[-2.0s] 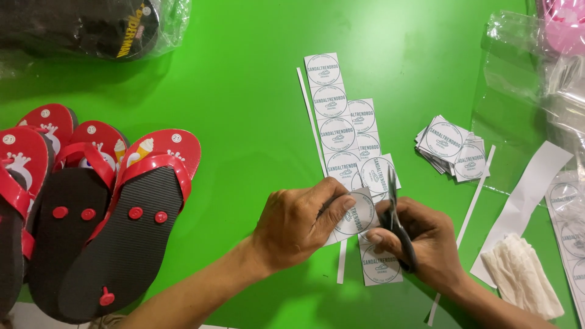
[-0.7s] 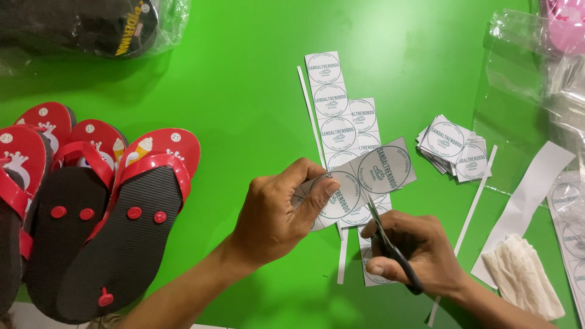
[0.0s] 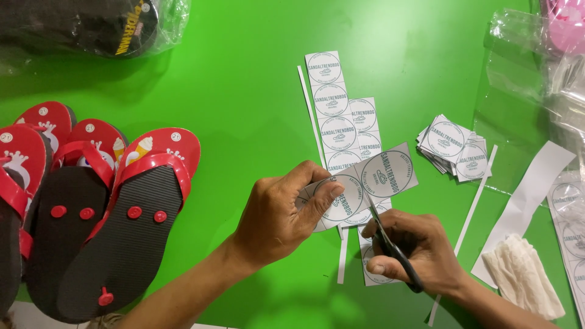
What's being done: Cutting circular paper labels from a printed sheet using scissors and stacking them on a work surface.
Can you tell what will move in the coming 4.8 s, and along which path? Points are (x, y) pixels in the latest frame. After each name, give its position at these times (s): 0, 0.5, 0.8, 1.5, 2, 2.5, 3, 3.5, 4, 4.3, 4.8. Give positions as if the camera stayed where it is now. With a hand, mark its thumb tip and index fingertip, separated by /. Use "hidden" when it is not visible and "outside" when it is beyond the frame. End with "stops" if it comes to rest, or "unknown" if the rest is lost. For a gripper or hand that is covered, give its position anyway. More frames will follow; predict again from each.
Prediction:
short strip of printed labels: (358, 186) (359, 186) (359, 185) (358, 184) (364, 190) (363, 190) (368, 195) (368, 198) (366, 199) (367, 199) (368, 203)
left hand: (339, 191)/(329, 190) (339, 192)/(329, 191) (338, 191)/(328, 190) (337, 190)/(328, 190) (344, 195)/(334, 189) (343, 195)/(335, 189) (349, 199)/(337, 199) (345, 193)/(336, 195) (343, 195)/(335, 198) (344, 195)/(334, 198) (348, 199)/(340, 202)
right hand: (370, 267)/(367, 245) (372, 264)/(367, 243) (370, 261)/(368, 245) (369, 257)/(368, 243) stops

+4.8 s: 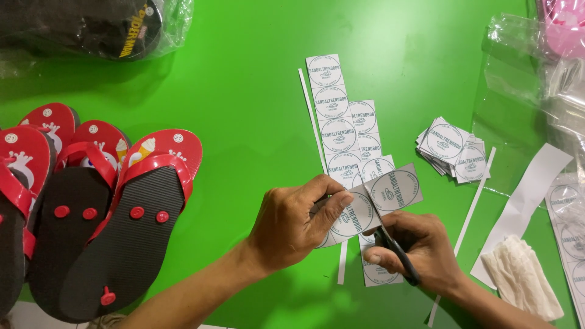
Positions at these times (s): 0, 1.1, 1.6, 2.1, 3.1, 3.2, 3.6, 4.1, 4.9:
black-handled scissors: (386, 234) (386, 235) (386, 234) (386, 234) (430, 205) (430, 203) (380, 240) stops
short strip of printed labels: (367, 204) (368, 206) (366, 206) (362, 208) (361, 200) (360, 193) (346, 167) (357, 180) (358, 182)
single square paper label: hidden hidden hidden (393, 188) (369, 177) (369, 177) (369, 177) hidden hidden
left hand: (349, 200)/(340, 203) (351, 202)/(340, 204) (350, 201)/(341, 204) (350, 200)/(340, 202) (350, 206)/(345, 206) (348, 199)/(340, 207) (329, 180)/(325, 182) (342, 193)/(339, 191) (345, 193)/(341, 193)
right hand: (368, 255)/(370, 247) (367, 255)/(379, 251) (366, 254)/(377, 253) (365, 251)/(373, 251) (406, 215)/(404, 211) (403, 214)/(402, 207) (362, 267)/(360, 247) stops

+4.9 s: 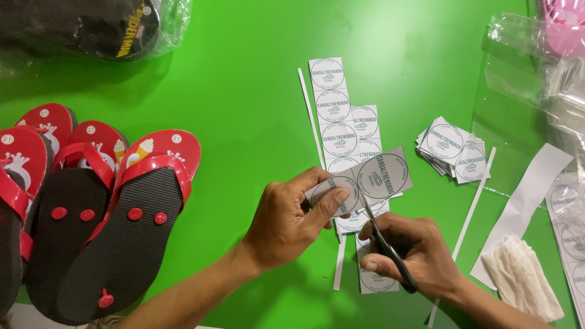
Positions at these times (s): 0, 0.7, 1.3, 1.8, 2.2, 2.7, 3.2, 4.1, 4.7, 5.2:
short strip of printed labels: (358, 183) (359, 179) (358, 179) (358, 180) (362, 189) (362, 189) (364, 192) (365, 196) (367, 202) (365, 204)
left hand: (345, 194)/(340, 194) (344, 193)/(341, 192) (344, 194)/(342, 191) (342, 193)/(339, 196) (347, 197)/(338, 208) (347, 196)/(340, 208) (345, 195)/(333, 211) (348, 197)/(334, 215) (354, 205)/(342, 219) (353, 204)/(346, 217)
right hand: (361, 264)/(363, 248) (364, 260)/(364, 248) (364, 257)/(365, 246) (363, 257)/(364, 244) (361, 257)/(364, 243) (361, 254)/(365, 246) (361, 256)/(362, 242) (362, 252)/(366, 244) (364, 257)/(373, 254) (365, 254)/(376, 255)

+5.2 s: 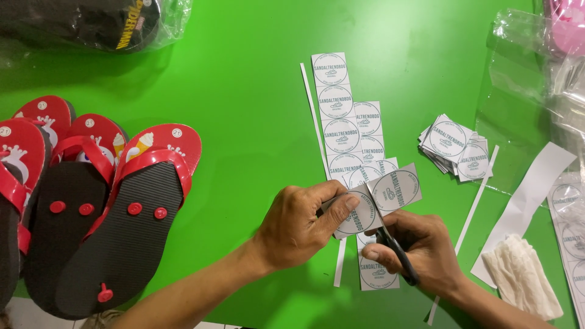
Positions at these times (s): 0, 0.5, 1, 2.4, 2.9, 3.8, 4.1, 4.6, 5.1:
black-handled scissors: (385, 233) (385, 234) (385, 233) (427, 184) (347, 55) (345, 17) (446, 0) (439, 188) (421, 206)
short strip of printed labels: (367, 201) (358, 209) (356, 209) (369, 207) (369, 207) (369, 207) (369, 207) hidden hidden
long strip of printed labels: (341, 135) (341, 135) (341, 135) (341, 135) (341, 135) (336, 126) (322, 83) (348, 187) (324, 184)
single square paper label: hidden (391, 187) (391, 186) (368, 177) (368, 177) (368, 177) hidden hidden hidden
left hand: (356, 202)/(348, 215) (356, 199)/(351, 207) (353, 197)/(348, 208) (357, 237)/(344, 178) (354, 233)/(334, 178) (350, 227)/(332, 172) (360, 213)/(333, 161) (325, 174)/(339, 173) (315, 169)/(312, 174)
right hand: (366, 252)/(377, 253) (365, 252)/(372, 249) (365, 251)/(366, 244) (404, 190)/(419, 160) (340, 79)/(337, 42) (352, 36)/(342, 5) outside (397, 210)/(410, 179) (397, 231)/(396, 197)

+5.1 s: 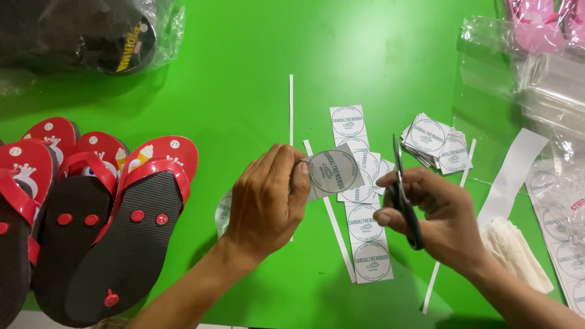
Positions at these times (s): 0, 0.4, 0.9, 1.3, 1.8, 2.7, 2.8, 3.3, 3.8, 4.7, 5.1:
black-handled scissors: (402, 194) (409, 189) (402, 205) (366, 245) (368, 240) (367, 240) (367, 240) (368, 238) stops
long strip of printed labels: (311, 177) (298, 200) (296, 187) (299, 188) (305, 196) (306, 197) (306, 197) (307, 198) (307, 197) (306, 197) (311, 203)
left hand: (302, 165)/(301, 170) (339, 189)/(327, 185) (316, 173)/(305, 180) (314, 175)/(303, 188) (324, 183)/(311, 197) (326, 183)/(312, 198) (326, 184)/(314, 198) (326, 185)/(313, 198) (326, 185)/(314, 197) (325, 184)/(315, 196) (332, 189)/(321, 200)
right hand: (382, 219)/(380, 188) (386, 209)/(389, 187) (379, 230)/(376, 209) (354, 272)/(342, 250) (353, 266)/(346, 240) (353, 265)/(346, 241) (353, 264)/(346, 241) (355, 264)/(349, 244) (353, 261)/(352, 247) (353, 257)/(353, 248) (354, 258)/(351, 244)

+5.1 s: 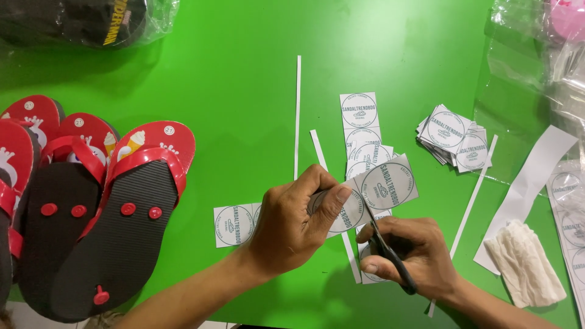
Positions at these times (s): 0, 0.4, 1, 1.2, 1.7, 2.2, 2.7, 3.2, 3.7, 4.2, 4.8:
black-handled scissors: (380, 239) (380, 239) (380, 238) (381, 239) (381, 239) (381, 238) (383, 239) (382, 237) (383, 226) (445, 192) (381, 243)
long strip of printed labels: (318, 203) (318, 203) (318, 205) (321, 208) (321, 209) (321, 208) (323, 214) (311, 218) (297, 219) (329, 199) (335, 188)
single square paper label: hidden hidden hidden hidden hidden hidden hidden (390, 192) (369, 186) hidden hidden
left hand: (344, 192)/(331, 203) (344, 194)/(332, 203) (345, 194)/(334, 202) (350, 199)/(336, 205) (349, 200)/(337, 205) (349, 197)/(338, 205) (353, 203)/(342, 208) (352, 199)/(342, 204) (350, 191)/(338, 198) (349, 191)/(332, 197) (333, 183)/(321, 191)
right hand: (364, 266)/(359, 247) (364, 264)/(361, 250) (362, 263)/(361, 247) (362, 262)/(360, 244) (364, 261)/(363, 249) (362, 260)/(363, 247) (363, 260)/(378, 255) (361, 255)/(366, 251) (364, 246)/(363, 238) (406, 203)/(416, 181) (368, 274)/(358, 244)

